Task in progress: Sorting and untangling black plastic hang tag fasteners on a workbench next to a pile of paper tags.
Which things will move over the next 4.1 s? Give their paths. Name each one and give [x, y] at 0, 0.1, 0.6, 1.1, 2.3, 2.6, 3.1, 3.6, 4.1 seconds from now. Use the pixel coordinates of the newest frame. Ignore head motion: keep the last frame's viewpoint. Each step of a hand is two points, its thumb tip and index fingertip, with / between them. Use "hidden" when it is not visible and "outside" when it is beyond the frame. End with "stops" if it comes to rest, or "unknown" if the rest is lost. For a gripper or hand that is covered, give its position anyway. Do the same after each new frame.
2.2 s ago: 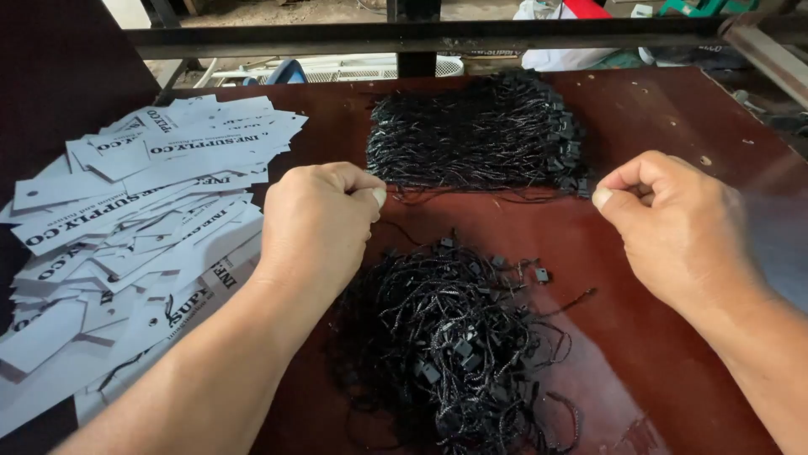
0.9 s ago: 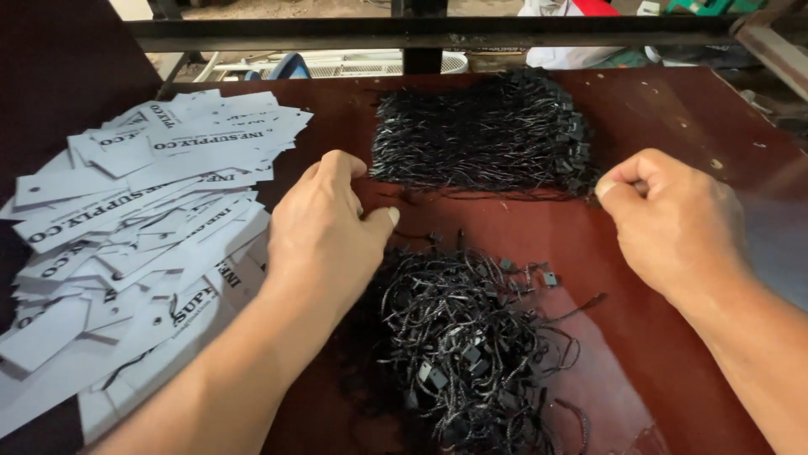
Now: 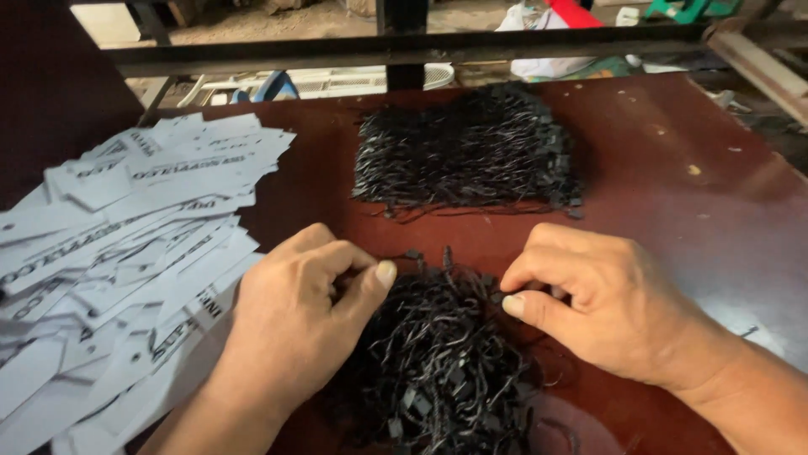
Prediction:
black string tag fastener: [495, 298] [497, 297] [502, 296] [512, 307] [524, 292] [532, 286] [531, 288] [529, 288] [534, 281]
left hand: [386, 268]/[372, 285] [384, 275]/[370, 290] [395, 266]/[382, 270] [387, 266]/[378, 273] [394, 270]/[377, 249] [397, 273]/[378, 258] [447, 323]/[417, 273] [450, 275]/[428, 269] [454, 250]/[437, 240]
right hand: [507, 295]/[512, 293] [509, 285]/[521, 299] [516, 282]/[517, 292] [519, 309]/[531, 312] [552, 276]/[538, 269] [562, 274]/[549, 263] [552, 294]/[541, 278] [557, 283]/[544, 269] [567, 255]/[549, 261]

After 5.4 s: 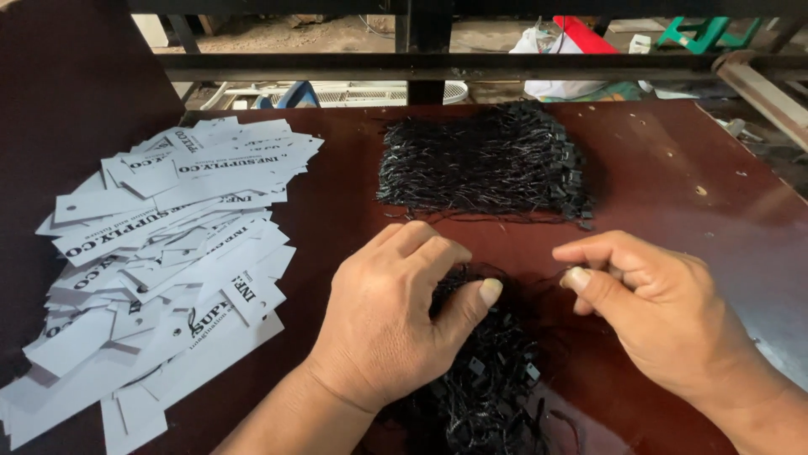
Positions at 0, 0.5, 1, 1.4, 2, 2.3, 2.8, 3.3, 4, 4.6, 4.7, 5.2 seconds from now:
black string tag fastener: [549, 283] [543, 289] [540, 284] [558, 285] [550, 280] [547, 276] [585, 213] [563, 246] [500, 219] [490, 218] stops
left hand: [497, 278]/[463, 267] [458, 241]/[446, 262] [483, 225]/[449, 252] [493, 237]/[456, 250] [471, 238]/[443, 254] [508, 236]/[495, 163] [520, 244]/[514, 259] [525, 248]/[498, 170] [381, 209]/[398, 225] [388, 194]/[399, 216] [388, 212]/[407, 228] [382, 218]/[398, 214]
right hand: [576, 277]/[558, 261] [570, 277]/[560, 275] [578, 255]/[543, 222] [617, 266]/[579, 232] [590, 258]/[543, 225] [563, 263]/[553, 246] [648, 187]/[652, 175] [592, 217]/[579, 201] [614, 219]/[610, 225] [592, 227]/[569, 226] [600, 237]/[574, 224] [590, 225]/[586, 226]

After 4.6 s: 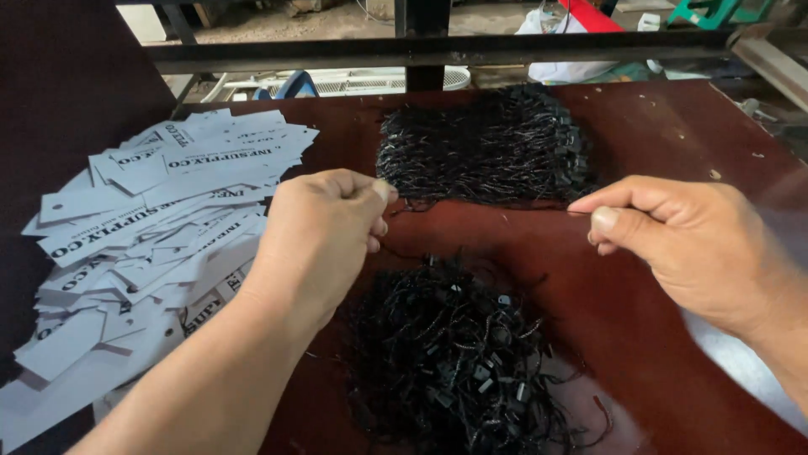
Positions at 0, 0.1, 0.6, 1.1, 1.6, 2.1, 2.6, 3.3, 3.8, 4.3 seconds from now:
black string tag fastener: hidden hidden hidden hidden hidden [514, 299] [534, 288] [538, 284] [540, 290] [559, 199]
left hand: [383, 186]/[394, 209] [383, 205]/[405, 221] [379, 212]/[396, 207] [385, 196]/[386, 218] [380, 188]/[383, 196] [430, 258]/[423, 280] [424, 260]/[422, 282] [411, 270]/[419, 289] [435, 256]/[426, 277] [498, 226]/[496, 242]
right hand: [598, 216]/[574, 215] [607, 226]/[579, 212] [597, 213]/[593, 214] [592, 199]/[589, 203] [620, 191]/[608, 189] [537, 297]/[539, 307] [561, 295]/[559, 297] [570, 277]/[549, 271] [588, 266]/[558, 251] [623, 166]/[631, 151]

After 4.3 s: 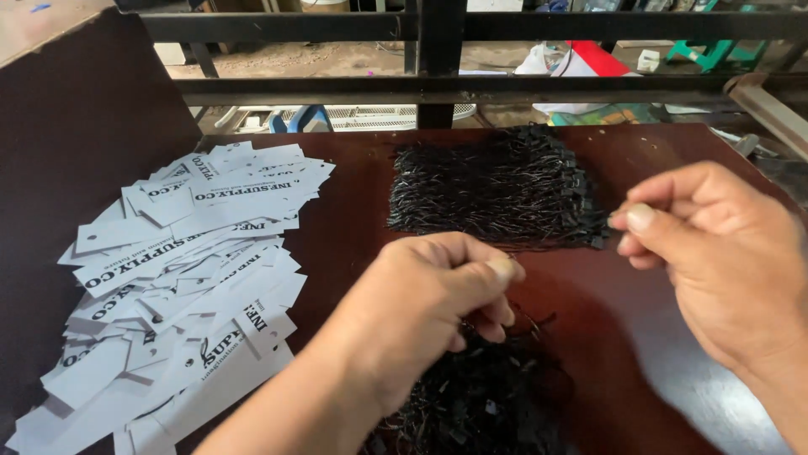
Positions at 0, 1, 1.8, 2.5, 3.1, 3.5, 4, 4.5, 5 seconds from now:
tangled pile of black tag fasteners: [467, 398] [472, 385] [472, 385] [472, 385] [483, 384] [484, 385] [484, 383] [486, 382] [494, 407]
black string tag fastener: [568, 243] [498, 248] [504, 245] hidden hidden hidden hidden hidden hidden
black string tag fastener: hidden hidden hidden [526, 332] [568, 323] [567, 312] [574, 303] [579, 304] [556, 298]
left hand: [510, 268]/[508, 285] [387, 246]/[396, 267] [396, 232]/[400, 233] [448, 294]/[439, 312] [448, 295]/[440, 312] [449, 294]/[441, 311] [447, 291]/[442, 311] [452, 290]/[442, 307] [583, 330]/[575, 335]
right hand: [628, 212]/[636, 198] [606, 252]/[603, 263] [619, 230]/[615, 240] [551, 326]/[542, 326] [599, 313]/[588, 305] [596, 302]/[591, 290] [605, 289]/[593, 272] [612, 282]/[603, 269] [568, 271]/[556, 257]

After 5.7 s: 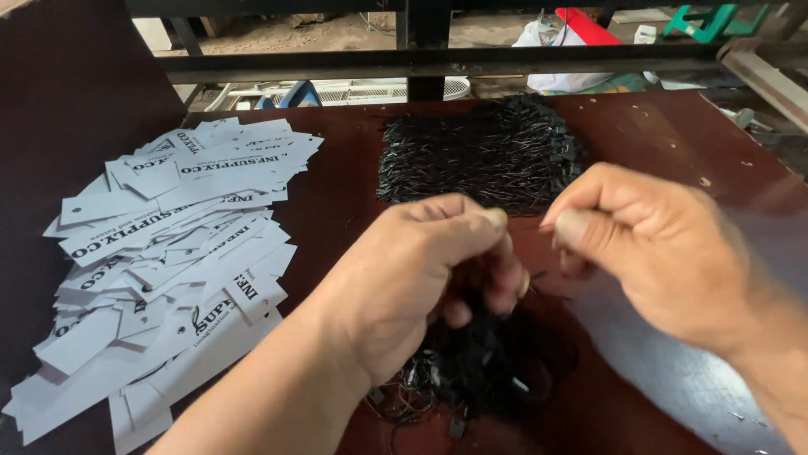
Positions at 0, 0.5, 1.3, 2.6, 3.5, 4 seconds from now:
black string tag fastener: [528, 222] [561, 213] [575, 202] [493, 212] hidden hidden
left hand: [499, 224]/[495, 251] [499, 249]/[486, 252] [511, 211]/[512, 224] [450, 236]/[431, 266] [439, 246]/[425, 271] [439, 245]/[427, 269]
right hand: [557, 222]/[546, 233] [625, 186]/[615, 190] [644, 177]/[634, 186] [525, 301]/[514, 298] [525, 306]/[515, 305] [515, 307]/[542, 321]

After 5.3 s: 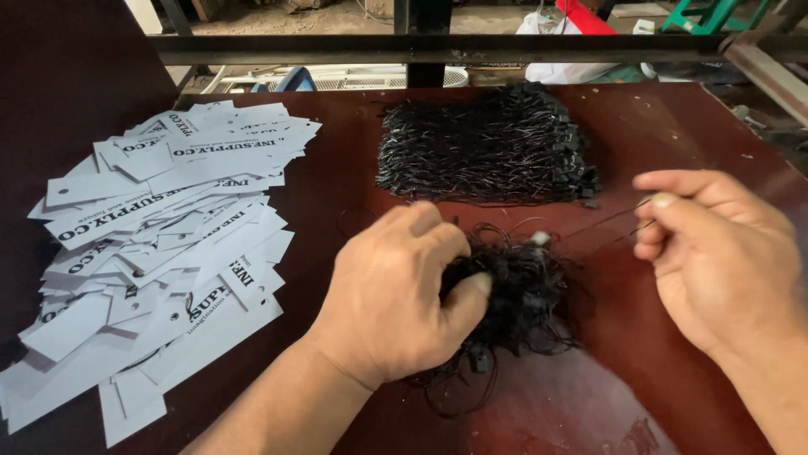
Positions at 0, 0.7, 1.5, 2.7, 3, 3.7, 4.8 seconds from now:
black string tag fastener: [596, 224] [522, 236] [523, 241] [542, 208] [563, 196] [493, 167] hidden
left hand: [480, 277]/[452, 269] [516, 251]/[520, 242] [505, 202]/[493, 240] [531, 194]/[522, 237] [489, 208]/[496, 224] [392, 166]/[396, 183] [442, 254]/[429, 273]
right hand: [651, 206]/[644, 183] [534, 235]/[533, 226] [559, 260]/[527, 254] [551, 211]/[545, 223] [641, 190]/[635, 191] [594, 155]/[590, 158] [544, 267]/[546, 276]

